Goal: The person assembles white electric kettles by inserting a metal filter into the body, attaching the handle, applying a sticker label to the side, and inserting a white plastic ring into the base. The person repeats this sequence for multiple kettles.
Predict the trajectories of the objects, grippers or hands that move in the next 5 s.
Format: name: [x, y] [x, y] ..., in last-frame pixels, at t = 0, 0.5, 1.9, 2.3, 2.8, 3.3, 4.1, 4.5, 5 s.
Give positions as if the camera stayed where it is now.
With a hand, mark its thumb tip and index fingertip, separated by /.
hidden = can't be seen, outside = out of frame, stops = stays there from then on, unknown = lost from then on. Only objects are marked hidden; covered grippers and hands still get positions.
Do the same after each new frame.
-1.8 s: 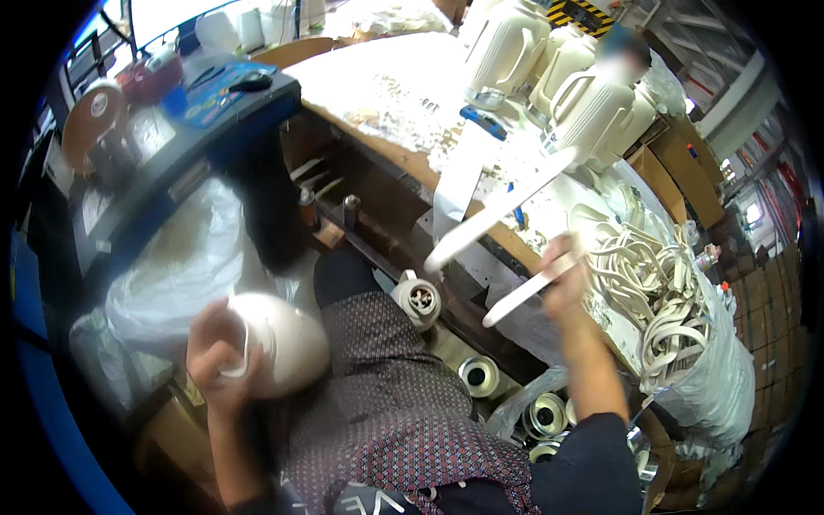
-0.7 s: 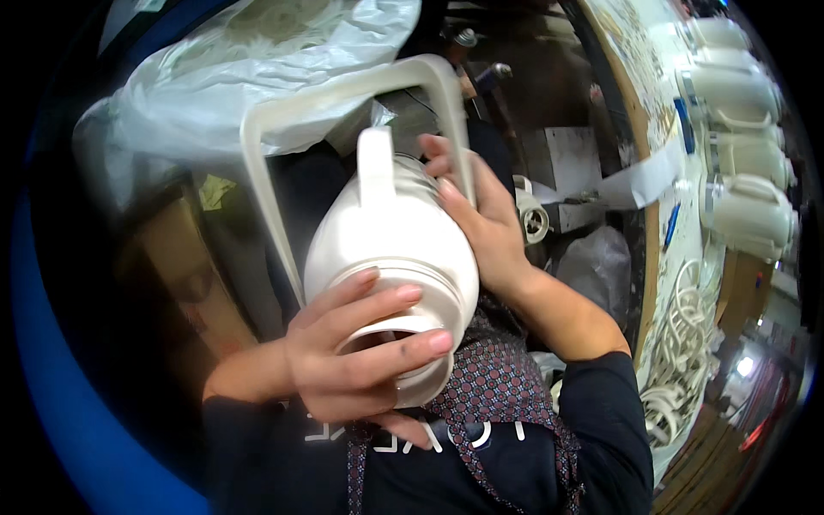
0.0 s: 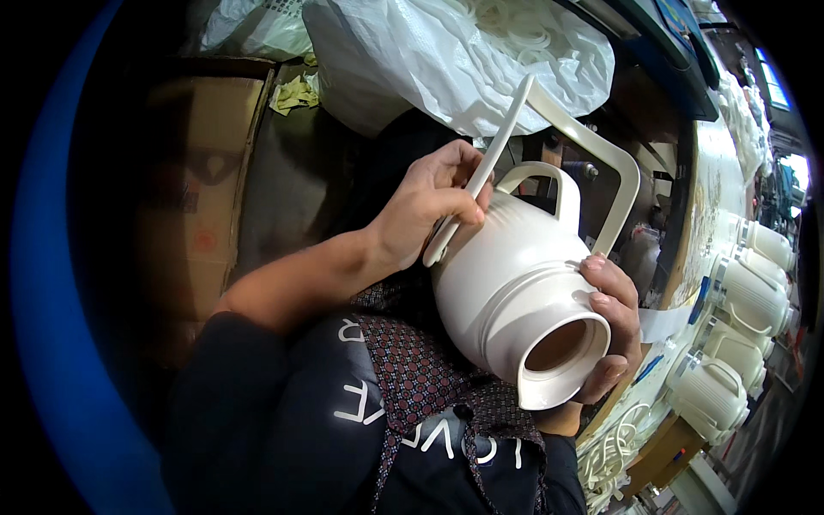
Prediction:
white kettle body with metal base: [512, 286] [532, 319] [676, 385] [702, 391] stops
white U-shaped carry handle: [579, 131] [610, 289] hidden hidden hidden hidden hidden hidden hidden
white kettle body with plastic sprue inside: [545, 296] [545, 296] [545, 296] [536, 289] [621, 402] [573, 425] [518, 337] stops
left hand: [475, 210]/[486, 176] [504, 349]/[525, 301] [526, 236]/[534, 243] [525, 224]/[530, 228] [541, 412]/[617, 426] [501, 442]/[500, 482] [445, 399]/[458, 394] [455, 417]/[460, 386] [472, 426]/[491, 388]
right hand: [615, 377]/[588, 298] [551, 404]/[561, 372] [684, 393]/[689, 407] [521, 300]/[531, 303] [563, 428]/[594, 469] [505, 465]/outside [463, 371]/[566, 399] [472, 391]/[477, 406] [466, 399]/[483, 421]

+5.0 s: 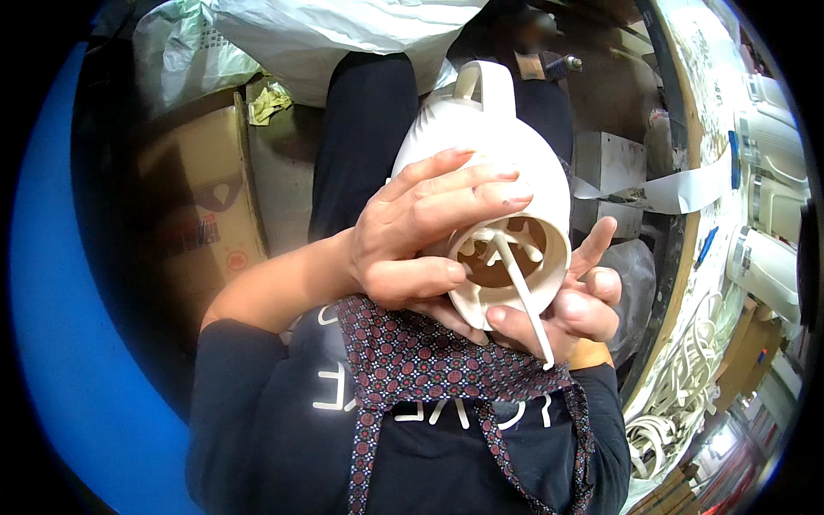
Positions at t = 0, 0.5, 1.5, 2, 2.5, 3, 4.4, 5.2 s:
white kettle body with plastic sprue inside: [487, 193] [497, 200] [610, 70] hidden hidden hidden hidden hidden
long strip of sticker labels: [686, 189] [686, 189] [686, 189] [686, 189] [686, 189] [686, 189] [775, 161] [767, 172]
left hand: [474, 329]/[463, 261] [473, 331]/[461, 249] [316, 40]/outside [451, 105]/[445, 110] [456, 129]/[446, 141] [430, 120]/[424, 135] [570, 80]/[576, 68] [764, 181]/[757, 159]
right hand: [470, 302]/[494, 322] [488, 324]/[545, 342] [702, 245]/[702, 213] unknown

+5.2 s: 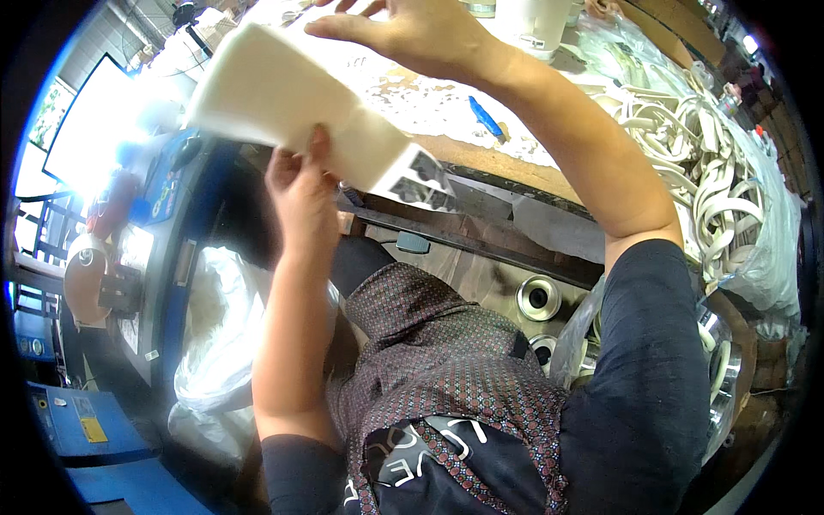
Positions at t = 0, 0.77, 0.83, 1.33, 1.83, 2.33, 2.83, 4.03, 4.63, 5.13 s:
long strip of sticker labels: [315, 116] [304, 308] [302, 310] [351, 316] [376, 330] [370, 330] [328, 295] [303, 266] [296, 260] [298, 261]
left hand: [316, 132]/[314, 124] [146, 406]/[144, 394] [147, 413]/[148, 400] [192, 351]/[196, 359] [210, 364]/[202, 369] [206, 352]/[204, 354] [205, 351]/[204, 354] [205, 349]/[207, 360] [203, 360]/[204, 370] [204, 358]/[204, 369]
right hand: [314, 31]/outside [444, 295]/[446, 287] [439, 285]/[440, 283] [475, 242]/[482, 233] [472, 221]/[478, 219] [473, 217]/[479, 212] [484, 206]/[492, 196] [435, 222]/[443, 211] [425, 207]/[417, 187] [437, 211]/[437, 202]

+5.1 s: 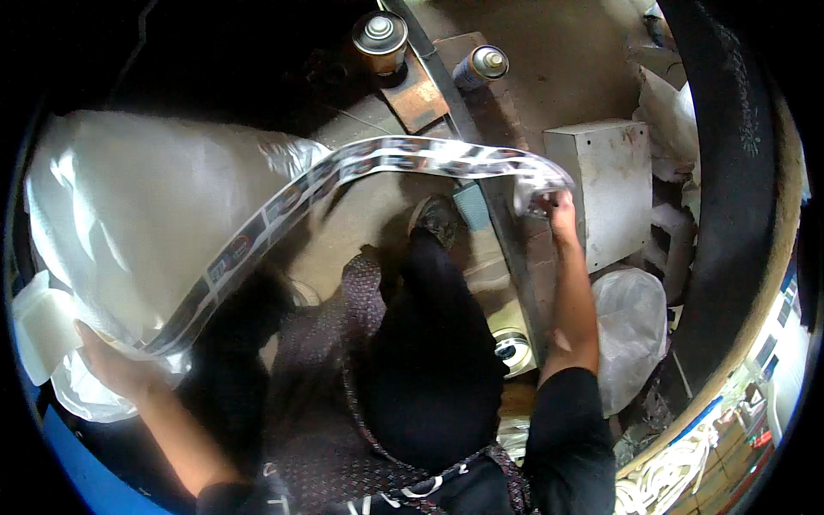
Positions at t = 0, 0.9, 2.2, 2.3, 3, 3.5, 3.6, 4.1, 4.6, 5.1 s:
long strip of sticker labels: [296, 196] [318, 293] [316, 255] [318, 254] [303, 246] [290, 258] [279, 262] [191, 390] hidden outside
left hand: [80, 324]/[80, 310] [91, 335]/[85, 314] [88, 341]/[85, 320] [89, 342]/[85, 321] [89, 343]/[85, 321] [82, 317]/[88, 295] [87, 311]/[91, 288] unknown
right hand: [534, 197]/[543, 183] [555, 179]/[554, 177] [580, 204]/[596, 177] [581, 206]/[594, 179] [571, 166]/[568, 139] [544, 203]/[565, 183] [531, 234]/[554, 217] [465, 357]/[464, 333] [531, 460]/[618, 469] [486, 398]/[514, 389]

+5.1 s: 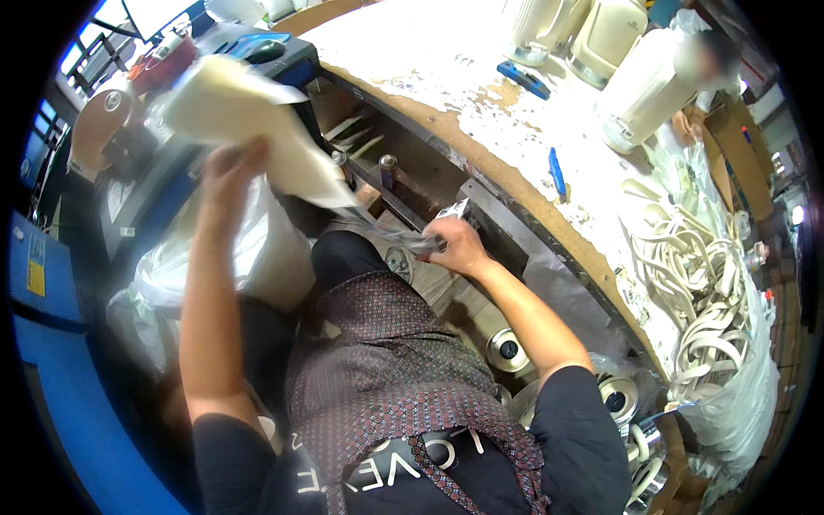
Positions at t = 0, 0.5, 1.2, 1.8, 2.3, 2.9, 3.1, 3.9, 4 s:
long strip of sticker labels: [296, 161] [302, 206] [319, 258] [293, 240] [272, 217] [299, 272] [307, 288] [308, 357] [300, 340]
left hand: [251, 147]/[257, 137] [208, 189]/[214, 177] [259, 197]/[280, 208] [144, 279]/[147, 271] [134, 248]/[145, 240] [126, 267]/[137, 252] [150, 249]/[159, 244] [244, 231]/[258, 208] [240, 230]/[252, 207]
right hand: [420, 258]/[429, 243] [464, 206]/[467, 205] [503, 298]/[505, 301] [422, 237]/[434, 239] [457, 186]/[461, 179] [442, 235]/[439, 237] [468, 225]/[470, 222] [500, 254]/[504, 263] [493, 244]/[499, 247]

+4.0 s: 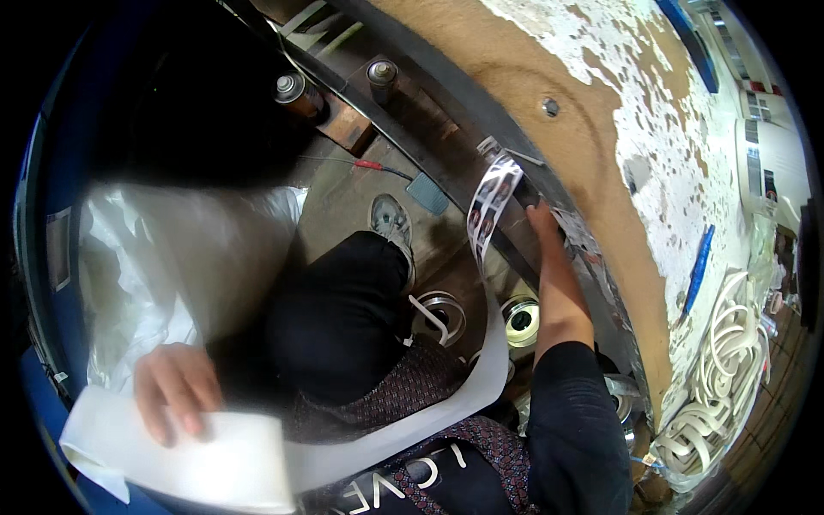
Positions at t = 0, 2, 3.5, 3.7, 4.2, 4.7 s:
long strip of sticker labels: [303, 463] outside [597, 98] [613, 79] [645, 100] [612, 136]
blue and black rectangular tool: [689, 44] [689, 44] hidden hidden [700, 58] [657, 16]
right hand: [528, 191]/[531, 189] [495, 226]/[501, 213] [654, 16]/[656, 20] [681, 19]/[684, 25] [707, 79]/[718, 70] [671, 50]/[688, 16]

